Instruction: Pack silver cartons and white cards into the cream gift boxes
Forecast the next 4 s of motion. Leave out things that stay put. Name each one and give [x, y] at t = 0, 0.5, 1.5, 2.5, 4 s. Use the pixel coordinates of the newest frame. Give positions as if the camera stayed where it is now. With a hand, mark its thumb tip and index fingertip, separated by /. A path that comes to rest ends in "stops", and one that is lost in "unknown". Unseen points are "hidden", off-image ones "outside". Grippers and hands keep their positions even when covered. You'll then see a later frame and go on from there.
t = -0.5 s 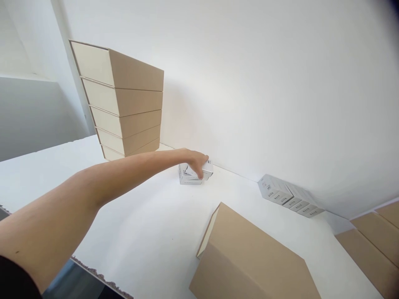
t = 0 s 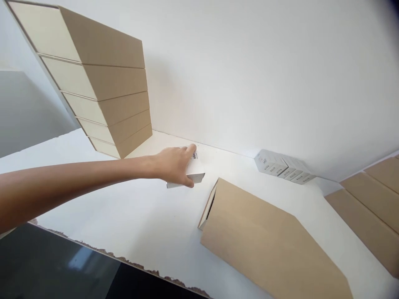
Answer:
cream gift box with hinged lid: hidden [268, 240] [269, 240] [265, 241] [256, 251]
pair of silver cartons: [186, 174] [184, 229] [255, 232] [264, 228] [238, 267]
left hand: [195, 185]/[193, 156] [193, 248]/[199, 206] [250, 254]/[270, 218] [267, 255]/[271, 212] outside/[240, 260]

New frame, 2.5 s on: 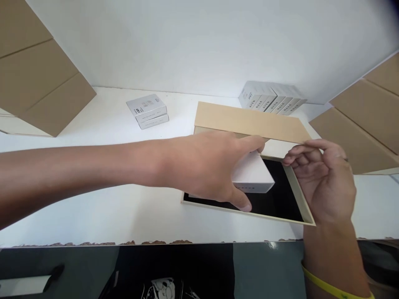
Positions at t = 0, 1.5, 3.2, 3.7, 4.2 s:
cream gift box with hinged lid: [249, 184] [238, 198] [224, 202] stops
pair of silver cartons: [248, 174] [220, 217] [195, 212] stops
left hand: [250, 204]/[257, 152] [214, 267]/[223, 207] [159, 108]/[147, 104] unknown
right hand: [328, 150]/[310, 145] [275, 169]/[268, 162] [269, 173]/[262, 169] stops

